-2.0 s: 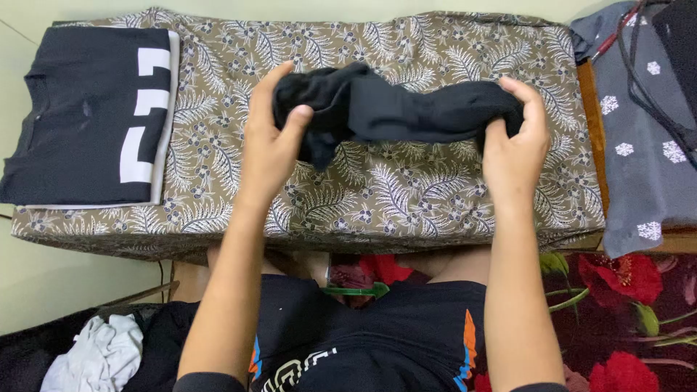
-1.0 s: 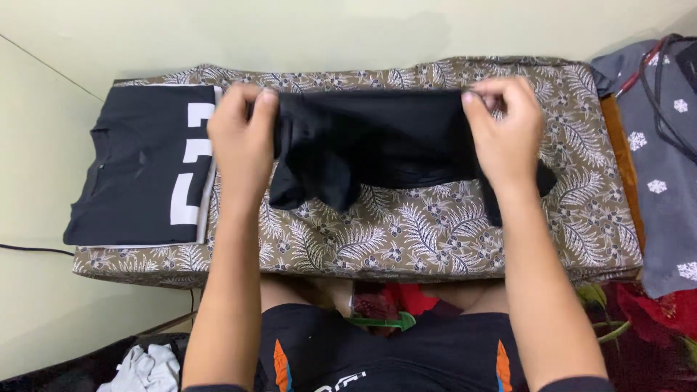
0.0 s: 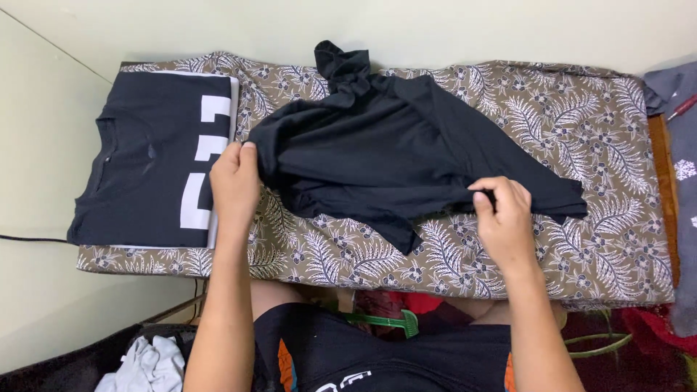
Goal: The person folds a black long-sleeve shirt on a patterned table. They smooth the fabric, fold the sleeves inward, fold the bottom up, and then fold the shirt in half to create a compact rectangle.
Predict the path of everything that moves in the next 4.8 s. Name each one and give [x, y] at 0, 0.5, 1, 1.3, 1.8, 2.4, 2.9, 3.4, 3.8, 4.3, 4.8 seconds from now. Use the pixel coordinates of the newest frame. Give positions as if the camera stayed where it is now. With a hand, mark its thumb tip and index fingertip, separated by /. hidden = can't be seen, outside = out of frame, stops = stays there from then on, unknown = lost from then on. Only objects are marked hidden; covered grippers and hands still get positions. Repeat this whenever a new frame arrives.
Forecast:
black long-sleeve shirt: [408, 150] [405, 152] [398, 159] [405, 164] [400, 166] [391, 171] [392, 164] [388, 154] [384, 159] [388, 160] [384, 169]
left hand: [248, 146]/[253, 169] [220, 162]/[229, 165] [227, 156]/[229, 156] [282, 176]/[267, 159] [300, 200]/[292, 203] [261, 246]/[248, 243] [250, 237]/[237, 222] [263, 258]/[248, 270] [265, 257]/[259, 265] [262, 257]/[254, 256] [231, 249]/[220, 250]
right hand: [477, 193]/[471, 192] [445, 218]/[431, 202] [445, 211]/[440, 210] [440, 236]/[427, 224] [403, 243]/[408, 241] [360, 299]/[352, 296] [347, 264]/[341, 257] [342, 273]/[338, 252] [340, 258]/[343, 257] [351, 241]/[355, 241] [346, 271]/[343, 256]

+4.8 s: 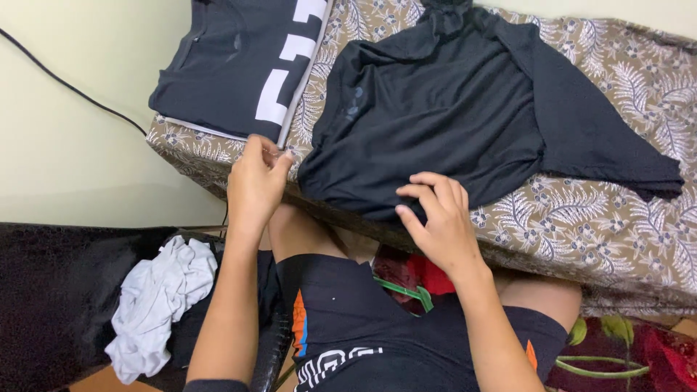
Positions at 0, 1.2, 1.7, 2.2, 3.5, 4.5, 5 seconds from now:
black long-sleeve shirt: [474, 114] [477, 103] [476, 106] [485, 112] [487, 116] [504, 122] [513, 117]
left hand: [289, 157]/[277, 156] [315, 172]/[302, 141] [341, 196]/[322, 179] [296, 173]/[295, 165] [451, 209]/[453, 182] [526, 192]/[534, 183] [527, 190]/[533, 180]
right hand: [398, 210]/[400, 194] [379, 208]/[382, 201] [407, 188]/[410, 188] [394, 221]/[389, 224] [511, 217]/[513, 194] [668, 146]/[663, 143] [603, 186]/[618, 163]

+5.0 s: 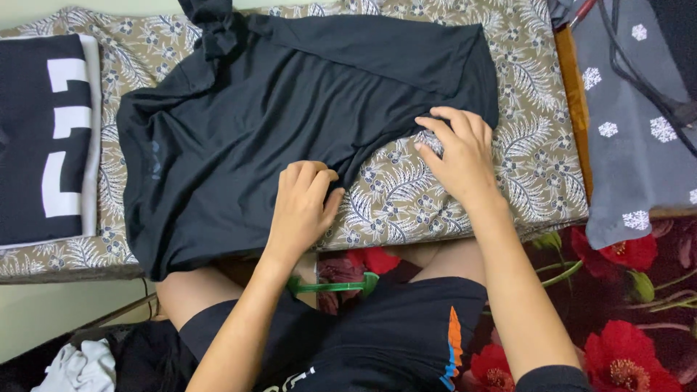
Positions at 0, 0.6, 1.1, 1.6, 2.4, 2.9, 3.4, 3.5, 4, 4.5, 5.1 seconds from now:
black long-sleeve shirt: [300, 122] [303, 131] [309, 132] [333, 141] [336, 145] [336, 150] [336, 147] [336, 145] [333, 144] [322, 151] [311, 133]
left hand: [342, 188]/[336, 180] [347, 200]/[338, 195] [369, 215]/[361, 215] [385, 223]/[382, 218] [420, 227]/[428, 184] [414, 225]/[421, 186] [410, 223]/[420, 187] [409, 222]/[419, 186] [406, 215]/[414, 183] [402, 215]/[410, 183] [289, 211]/[291, 189]
right hand: [420, 146]/[419, 122] [496, 159]/[486, 156] [489, 207]/[490, 190] [559, 213]/[542, 208] [509, 213]/[512, 202] [506, 227]/[511, 228] [529, 226]/[517, 220] [535, 220]/[522, 211] [536, 219]/[527, 203] [468, 218]/[464, 205] [318, 222]/[311, 214]

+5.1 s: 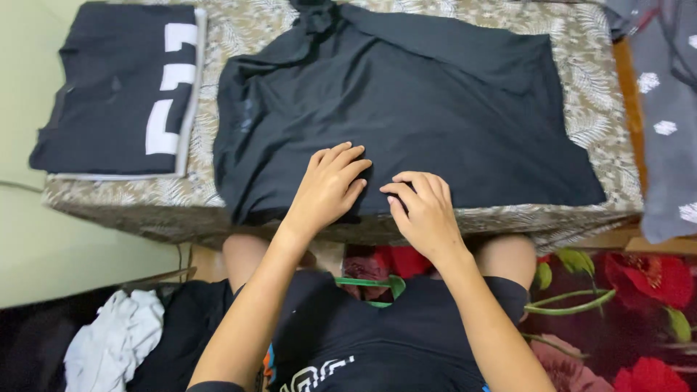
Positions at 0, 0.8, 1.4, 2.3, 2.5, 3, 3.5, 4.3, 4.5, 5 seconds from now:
black long-sleeve shirt: [397, 114] [387, 123] [380, 113] [381, 124] [385, 128] [381, 129] [385, 120] [401, 116] [405, 119] [432, 125]
left hand: [365, 184]/[368, 165] [240, 151]/[219, 139] [220, 92]/[207, 82] [233, 165]/[215, 164] [238, 190]/[215, 189] [210, 179]/[200, 187] [215, 194]/[205, 200] [433, 220]/[448, 192] [446, 201]/[443, 195] [525, 204]/[535, 176]
right hand: [391, 197]/[385, 189] [261, 112]/[250, 79] [247, 36]/[239, 20] [287, 155]/[282, 142] [309, 214]/[309, 202] [302, 206]/[299, 202] [320, 205]/[315, 203] [498, 210]/[506, 199] [521, 203]/[524, 204] [605, 223]/[628, 207]

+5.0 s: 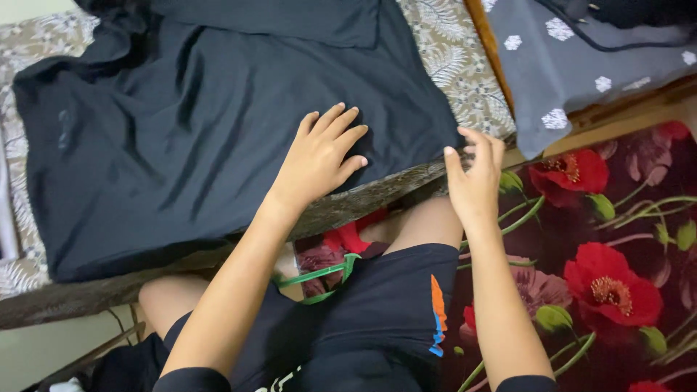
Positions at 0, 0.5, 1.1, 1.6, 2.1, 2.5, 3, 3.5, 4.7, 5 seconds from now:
black long-sleeve shirt: [234, 114] [246, 118] [247, 131] [235, 121] [231, 118] [209, 113] [207, 116] [201, 122] [226, 124] [217, 121]
left hand: [365, 162]/[364, 129] [381, 132]/[375, 127] [386, 146]/[393, 119] [292, 167]/[283, 131] [227, 181]/[211, 144] [198, 185]/[181, 186] [201, 181]/[179, 175] [278, 188]/[273, 170] [346, 160]/[358, 136] [255, 179]/[246, 172]
right hand: [447, 151]/[460, 129] [470, 142]/[476, 127] [446, 147]/[437, 132] [396, 154]/[404, 118] [307, 166]/[309, 129] [278, 168]/[280, 163] [270, 158]/[273, 156] [419, 137]/[417, 115] [413, 155]/[405, 149] [315, 186]/[312, 175]

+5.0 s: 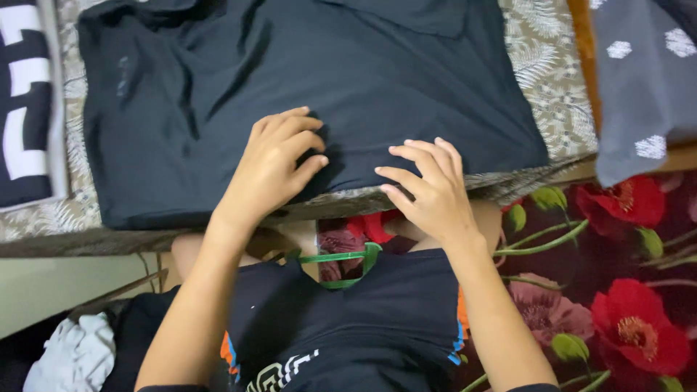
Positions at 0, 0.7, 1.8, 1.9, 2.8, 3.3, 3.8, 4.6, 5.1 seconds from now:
black long-sleeve shirt: [300, 96] [283, 95] [254, 100] [257, 97] [275, 103] [296, 102] [302, 104] [299, 83] [304, 91]
left hand: [324, 162]/[317, 153] [235, 194]/[221, 188] [110, 207]/[97, 204] [123, 214]/[94, 221] [244, 163]/[219, 130] [320, 131]/[302, 92] [293, 52]/[291, 12] [328, 2]/outside [346, 23]/outside
right hand: [382, 181]/[381, 170] [286, 186]/[283, 174] [218, 208]/[214, 198] [217, 207]/[212, 198] [288, 161]/[286, 125] [391, 139]/[404, 102] [437, 69]/[438, 24] outside [475, 12]/outside

